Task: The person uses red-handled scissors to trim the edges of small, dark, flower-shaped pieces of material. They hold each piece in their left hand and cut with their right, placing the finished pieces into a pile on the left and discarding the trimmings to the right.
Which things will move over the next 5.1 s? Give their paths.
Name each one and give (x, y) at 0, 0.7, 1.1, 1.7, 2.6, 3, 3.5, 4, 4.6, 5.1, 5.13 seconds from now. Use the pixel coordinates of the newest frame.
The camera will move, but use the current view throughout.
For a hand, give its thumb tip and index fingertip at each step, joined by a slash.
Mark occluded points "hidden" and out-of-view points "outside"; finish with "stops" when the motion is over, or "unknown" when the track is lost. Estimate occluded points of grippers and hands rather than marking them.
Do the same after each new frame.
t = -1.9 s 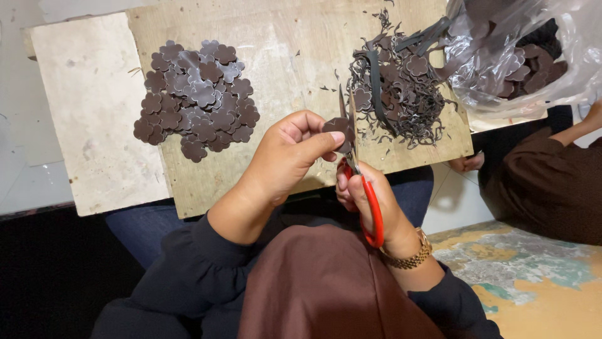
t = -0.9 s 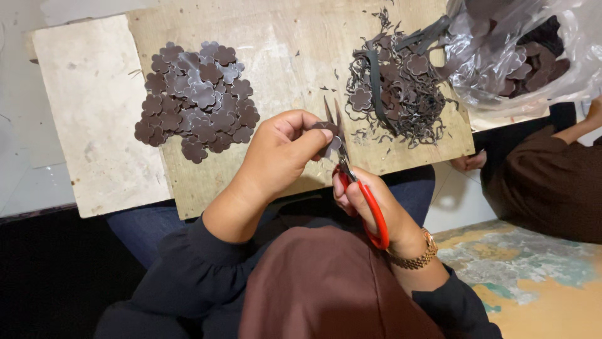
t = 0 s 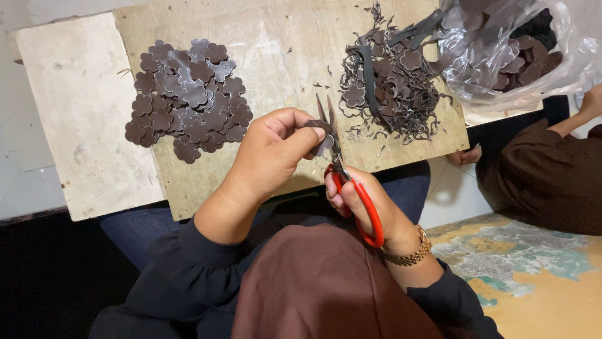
red-handled scissors: (344, 175) (338, 177) (340, 167) (389, 116) (335, 165) stops
dark brown flower-shaped piece: (318, 137) (308, 135) (303, 131) (324, 130) (308, 116) (312, 113) (312, 114) (310, 115) (309, 113) (314, 118) (314, 118)
left hand: (318, 130)/(320, 134) (307, 131)/(309, 134) (309, 131)/(312, 131) (322, 141)/(323, 136) (307, 120)/(305, 130) (312, 118)/(308, 132) (312, 118)/(310, 130) (310, 119)/(309, 129) (308, 119)/(312, 128) (312, 124)/(311, 137) (312, 123)/(310, 137)
right hand: (348, 186)/(332, 195) (342, 185)/(336, 201) (341, 180)/(325, 186) (339, 142)/(357, 131) (333, 179)/(314, 174) (332, 173)/(319, 176) (334, 172)/(325, 183) (337, 176)/(330, 188) (335, 175)/(332, 190) (337, 177)/(326, 188) (337, 177)/(326, 188)

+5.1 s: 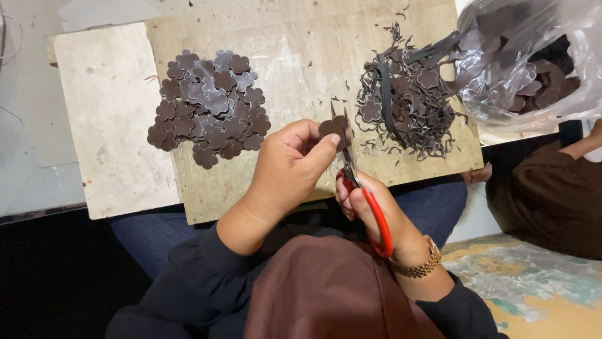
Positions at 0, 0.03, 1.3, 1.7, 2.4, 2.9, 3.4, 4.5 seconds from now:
red-handled scissors: (354, 179) (354, 179) (355, 183) (359, 181) (359, 183) (361, 179) (362, 177) (382, 161)
dark brown flower-shaped piece: (335, 133) (335, 133) (333, 143) (339, 145) (341, 147) (345, 144) (341, 141) (310, 136)
left hand: (333, 139)/(331, 151) (333, 138)/(330, 151) (336, 145)/(337, 144) (339, 143)/(339, 142) (338, 147)/(339, 149) (344, 146)/(340, 152) (339, 142)/(336, 144) (303, 129)/(311, 134)
right hand: (356, 192)/(342, 201) (356, 192)/(342, 201) (356, 197)/(331, 192) (363, 195)/(329, 177) (367, 195)/(333, 177) (357, 186)/(344, 193) (359, 187)/(353, 202) (372, 173)/(366, 186)

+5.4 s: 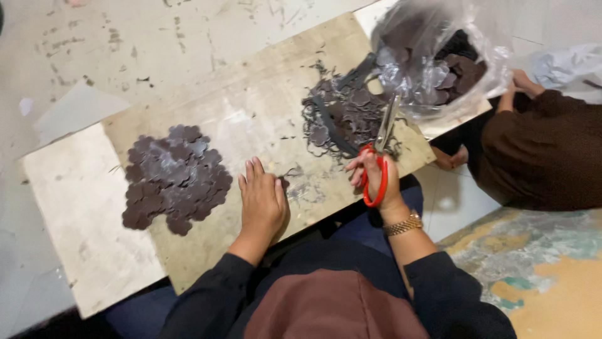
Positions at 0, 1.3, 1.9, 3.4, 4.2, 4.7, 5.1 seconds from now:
red-handled scissors: (379, 153) (382, 137) (378, 143) (364, 143) (338, 159) (339, 164) (336, 160)
left hand: (277, 182)/(271, 180) (194, 155)/(185, 154) (230, 202)/(189, 178) (292, 177)/(283, 154) (182, 228)/(128, 223) (178, 228)/(135, 224) (172, 223)/(125, 220)
right hand: (371, 153)/(360, 162) (360, 134)/(354, 147) (354, 142)/(352, 152) (341, 145)/(343, 148) (321, 175)/(328, 153) (322, 181)/(330, 162) (319, 175)/(328, 155)

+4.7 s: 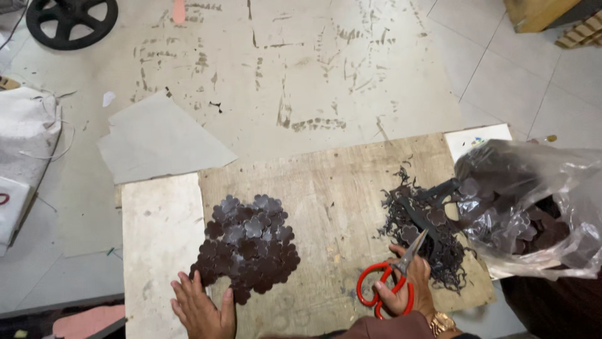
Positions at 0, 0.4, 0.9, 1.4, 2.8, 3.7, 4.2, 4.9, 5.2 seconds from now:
red-handled scissors: (396, 274) (396, 272) (394, 267) (396, 272) (396, 270) (395, 269) (395, 271) (398, 274) (413, 292)
left hand: (228, 290)/(192, 274) (228, 287)/(187, 272) (238, 287)/(187, 274) (240, 288)/(184, 282) (227, 268)/(168, 263) (225, 269)/(195, 253) (273, 279)/(222, 264) (299, 283)/(272, 249) (339, 296)/(319, 255)
right hand: (376, 287)/(387, 267) (377, 282)/(388, 262) (373, 277)/(388, 259) (375, 278)/(391, 258) (374, 275)/(393, 246) (373, 273)/(391, 246) (373, 275)/(390, 248) (374, 282)/(391, 255) (404, 296)/(406, 278)

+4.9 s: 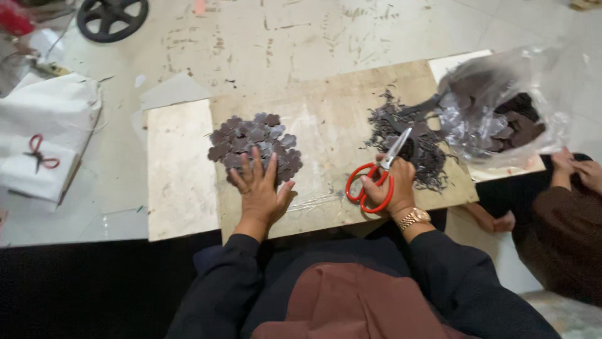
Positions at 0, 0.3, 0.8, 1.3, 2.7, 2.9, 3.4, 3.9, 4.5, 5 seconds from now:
red-handled scissors: (381, 171) (392, 180) (472, 168) (459, 172) (367, 190) (367, 190) (361, 192) (361, 191) stops
dark brown flower-shaped piece: (393, 144) (393, 144) (393, 144) (383, 149) (347, 152) (345, 155) (340, 151) (341, 150) (340, 145) (338, 146)
left hand: (293, 182)/(269, 152) (330, 198)/(311, 160) (410, 171)/(384, 124) (395, 150)/(389, 142) (343, 158)/(340, 156) (341, 159)/(338, 158) (338, 159)/(333, 160) (341, 159)/(336, 160) (341, 154)/(336, 156) (339, 154)/(333, 156)
right hand: (359, 179)/(375, 157) (384, 184)/(387, 170) (455, 155)/(447, 152) (441, 158)/(442, 153) (369, 205)/(344, 180) (365, 211)/(348, 178) (359, 212)/(342, 184) (360, 212)/(340, 191) (358, 199)/(340, 195) (360, 201)/(345, 203)

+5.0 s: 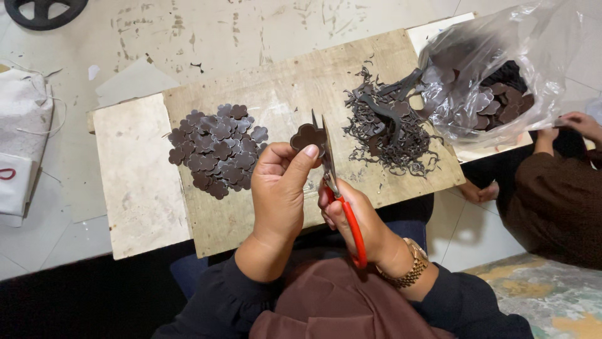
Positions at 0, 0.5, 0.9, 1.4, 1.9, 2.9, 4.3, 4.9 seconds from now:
red-handled scissors: (334, 188) (337, 195) (335, 196) (336, 198) (336, 196) (312, 202) (329, 198) (339, 193)
dark brown flower-shaped piece: (309, 140) (307, 145) (306, 149) (310, 153) (312, 156) (293, 171) (305, 166) (308, 160)
left hand: (310, 152)/(304, 153) (306, 155)/(301, 153) (305, 157)/(298, 156) (308, 161)/(302, 159) (310, 164)/(305, 160) (293, 174)/(290, 173) (304, 165)/(301, 169) (306, 157)/(308, 160)
right hand: (336, 208)/(321, 205) (338, 211)/(326, 213) (337, 216)/(328, 215) (340, 216)/(327, 216) (340, 218)/(317, 208) (312, 227)/(298, 209) (329, 213)/(322, 215) (337, 208)/(333, 215)

